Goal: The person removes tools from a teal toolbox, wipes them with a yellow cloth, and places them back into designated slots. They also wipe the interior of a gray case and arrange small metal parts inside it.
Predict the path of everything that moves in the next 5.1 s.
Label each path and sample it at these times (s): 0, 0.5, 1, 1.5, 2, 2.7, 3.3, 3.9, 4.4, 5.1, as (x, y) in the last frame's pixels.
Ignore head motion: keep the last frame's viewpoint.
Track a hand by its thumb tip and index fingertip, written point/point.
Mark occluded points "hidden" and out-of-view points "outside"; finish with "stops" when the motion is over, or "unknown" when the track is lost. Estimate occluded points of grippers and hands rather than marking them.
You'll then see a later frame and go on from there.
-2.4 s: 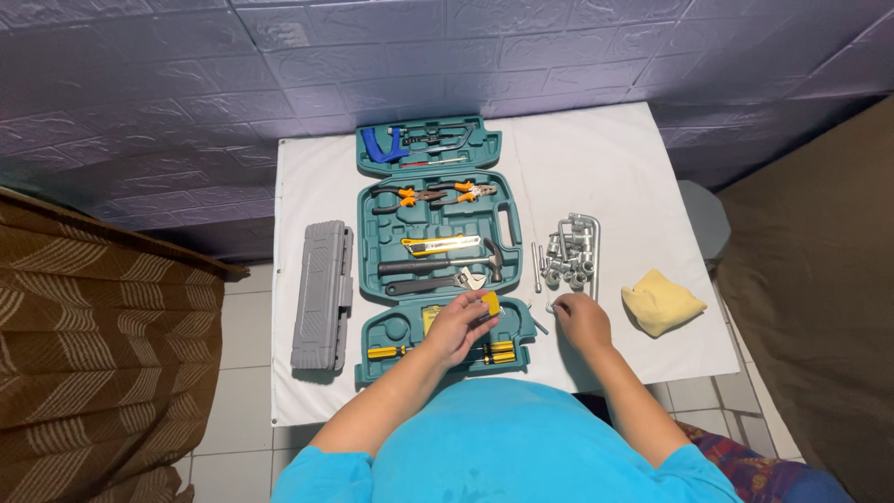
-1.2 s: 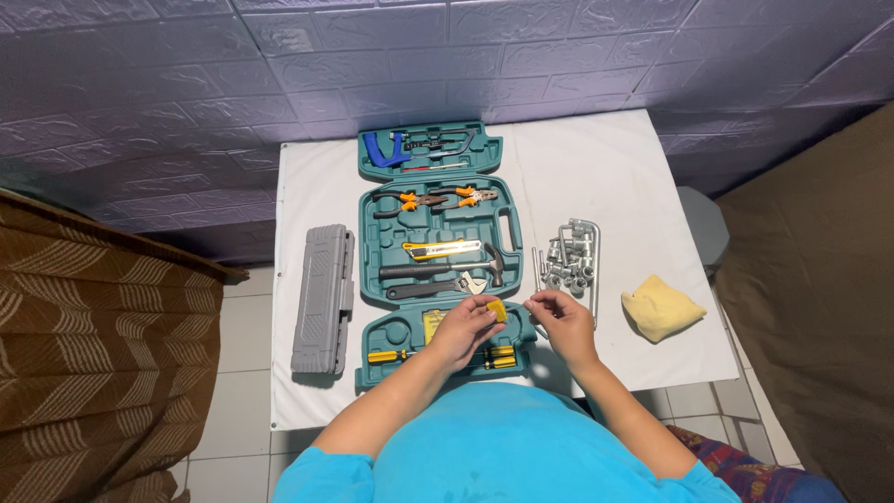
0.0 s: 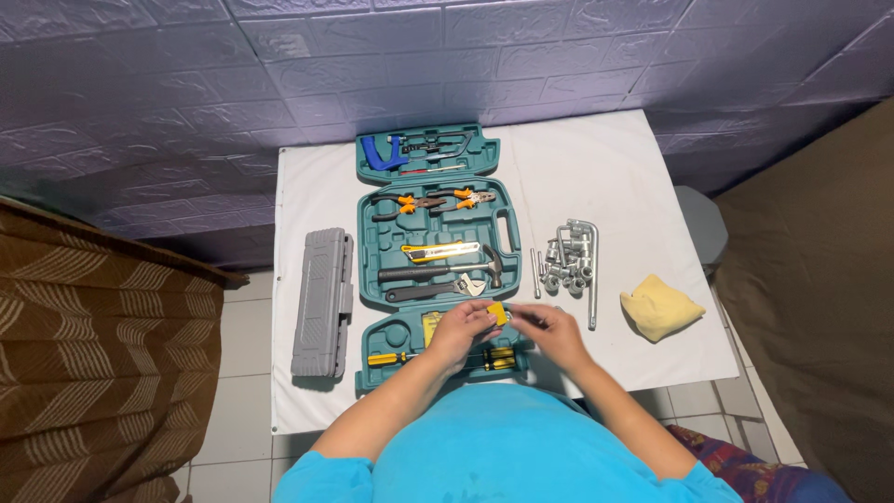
small metal hex key: hidden (556, 308) (528, 305) (516, 303) (511, 314) (512, 319) hidden hidden hidden hidden
small metal hex key: (539, 329) (539, 329) hidden hidden hidden hidden (535, 316) (542, 287) (520, 296) (505, 304)
right hand: (519, 319)/(517, 307) (561, 316)/(560, 307) (534, 304)/(534, 298) (525, 312)/(522, 294) (512, 323)/(512, 308) (519, 324)/(516, 316) (534, 326)/(536, 312) (548, 288)/(549, 279) (540, 289)/(537, 282) (509, 315)/(508, 300)

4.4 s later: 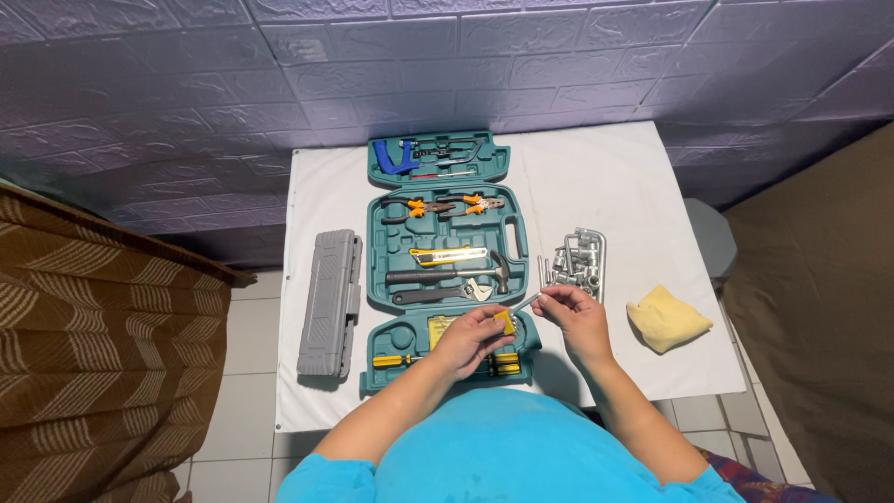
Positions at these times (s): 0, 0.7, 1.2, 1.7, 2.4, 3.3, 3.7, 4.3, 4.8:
yellow hex key holder: (504, 323) (499, 316) (492, 290) (493, 254) (503, 167) (492, 161) stops
left hand: (499, 320)/(506, 312) (497, 315)/(502, 306) (485, 289)/(484, 269) (486, 251)/(487, 242) (472, 195)/(466, 176) (497, 181)/(483, 153) (493, 182)/(482, 155) (476, 295)/(477, 291) (402, 364)/(384, 337)
right hand: (546, 297)/(543, 290) (514, 323)/(515, 308) (507, 297)/(504, 284) (508, 246)/(503, 242) (509, 152)/(507, 155) (506, 180)/(499, 152) (502, 182)/(497, 156) (507, 334)/(502, 327) (541, 356)/(544, 327)

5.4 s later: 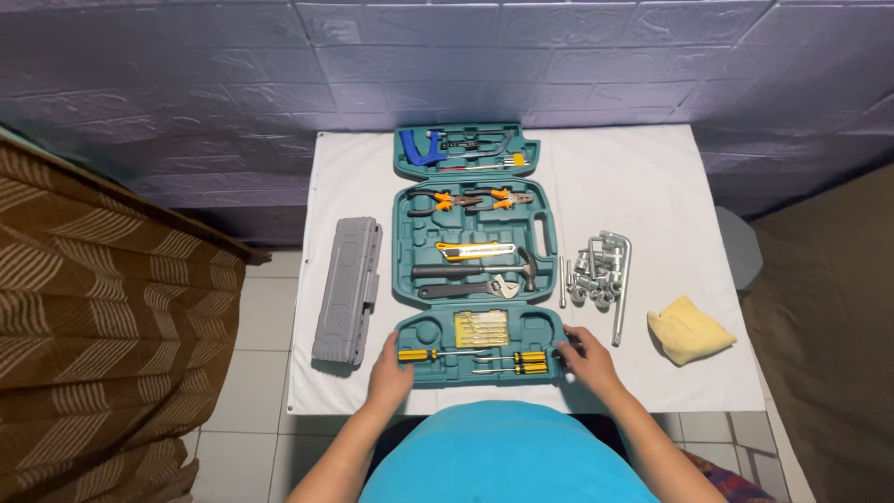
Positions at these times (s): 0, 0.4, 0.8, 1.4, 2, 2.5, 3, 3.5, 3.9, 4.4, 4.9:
teal toolbox: (474, 253) (477, 251) (478, 248) (478, 248) (480, 240) (484, 256) (484, 276) (479, 272) (480, 270) (481, 246) (479, 235)
left hand: (409, 366)/(393, 329) (389, 371)/(394, 328) (395, 352)/(398, 322) (411, 183)/(397, 178) (392, 143)/(403, 151) (381, 163)/(395, 174) (423, 249)/(420, 221) (420, 333)/(399, 300) (412, 390)/(416, 330) (409, 323)/(404, 293) (416, 231)/(404, 235)
right hand: (560, 345)/(564, 329) (557, 355)/(569, 329) (571, 352)/(569, 327) (539, 166)/(545, 151) (529, 146)/(532, 122) (571, 149)/(555, 145) (543, 225)/(542, 196) (564, 316)/(578, 295) (569, 387)/(551, 334) (573, 317)/(562, 291) (543, 234)/(540, 234)

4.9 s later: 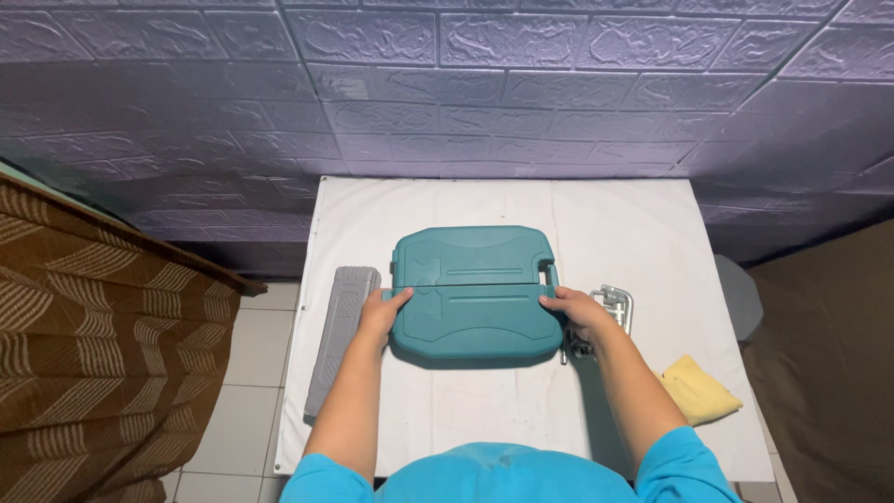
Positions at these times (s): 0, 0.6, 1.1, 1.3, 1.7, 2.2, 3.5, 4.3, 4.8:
teal toolbox: (475, 295) (470, 296) (478, 294) (478, 294) (475, 295) (476, 289) (483, 256) stops
gray socket case: (339, 335) (339, 335) (339, 335) (339, 335) (339, 335) (339, 335) (339, 335) (475, 406) (478, 388)
left hand: (410, 289)/(399, 291) (420, 314)/(389, 296) (426, 313)/(401, 294) (425, 314)/(404, 296) (424, 312)/(394, 294) (447, 351)/(415, 300) (391, 338)/(353, 296) (443, 425)/(464, 383) (416, 369)/(423, 366)
right hand: (540, 298)/(536, 296) (533, 317)/(545, 300) (530, 309)/(542, 297) (529, 311)/(544, 300) (526, 308)/(540, 291) (503, 364)/(514, 316) (507, 326)/(511, 294) (533, 375)/(528, 349) (561, 379)/(581, 351)

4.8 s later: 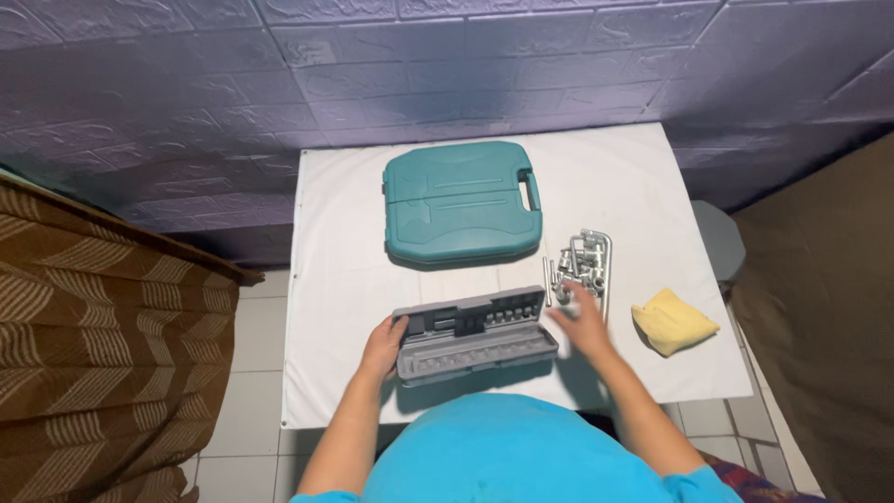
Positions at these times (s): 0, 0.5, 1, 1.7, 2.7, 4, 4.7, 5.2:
gray socket case: (474, 335) (484, 319) (491, 281) (498, 281) (495, 285) (484, 287) (482, 291) (483, 296)
yellow cloth: (673, 323) (618, 287) (461, 343) (461, 320) (497, 309) (537, 298) (539, 312) (578, 302)
left hand: (409, 319)/(417, 316) (421, 302)/(423, 298) (398, 272)/(420, 279) (406, 266)/(428, 285) (409, 264)/(424, 288) (395, 266)/(411, 286) (397, 271)/(415, 291) (398, 275)/(412, 295)
right hand: (547, 309)/(564, 280) (619, 298)/(617, 280) (469, 375)/(441, 351) (461, 341)/(457, 313) (497, 346)/(498, 314) (534, 333)/(536, 305) (542, 341)/(535, 317) (563, 320)/(569, 308)

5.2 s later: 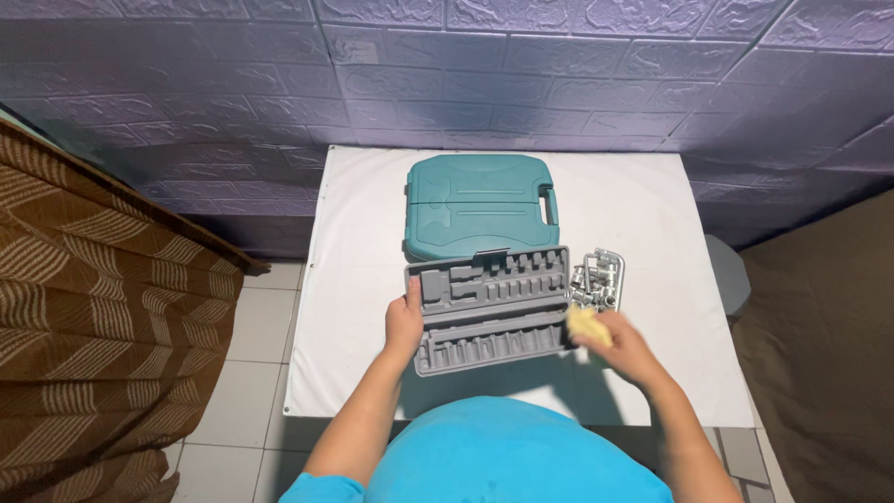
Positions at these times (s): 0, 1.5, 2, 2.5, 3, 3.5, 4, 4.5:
gray socket case: (492, 310) (527, 318) (520, 319) (508, 322) (505, 319) (501, 320) stops
yellow cloth: (587, 326) (465, 262) (472, 301) (474, 282) (478, 273) (470, 293) (508, 272) (523, 286)
left hand: (415, 279)/(425, 301) (440, 284)/(457, 296) (438, 285)/(450, 292) (429, 285)/(440, 289) (420, 282)/(431, 287) (422, 281)/(434, 289) (418, 284)/(430, 285) (419, 287)/(431, 299)
right hand: (572, 341)/(578, 331) (471, 296)/(464, 271) (484, 317)/(478, 305) (484, 305)/(479, 287) (492, 306)/(476, 284) (483, 323)/(467, 308) (506, 299)/(495, 273) (532, 300)/(529, 288)

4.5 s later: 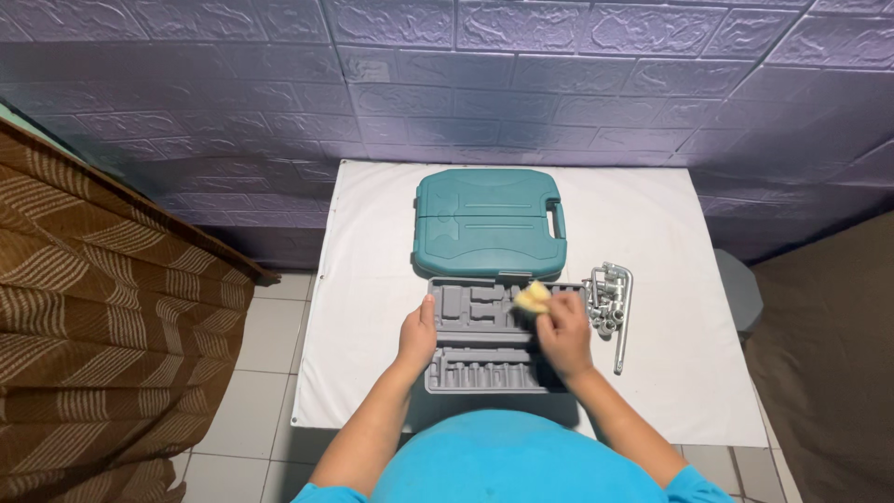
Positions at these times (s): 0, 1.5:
yellow cloth: (532, 298) (572, 285)
right hand: (541, 312)/(538, 300) (564, 315)/(561, 293)

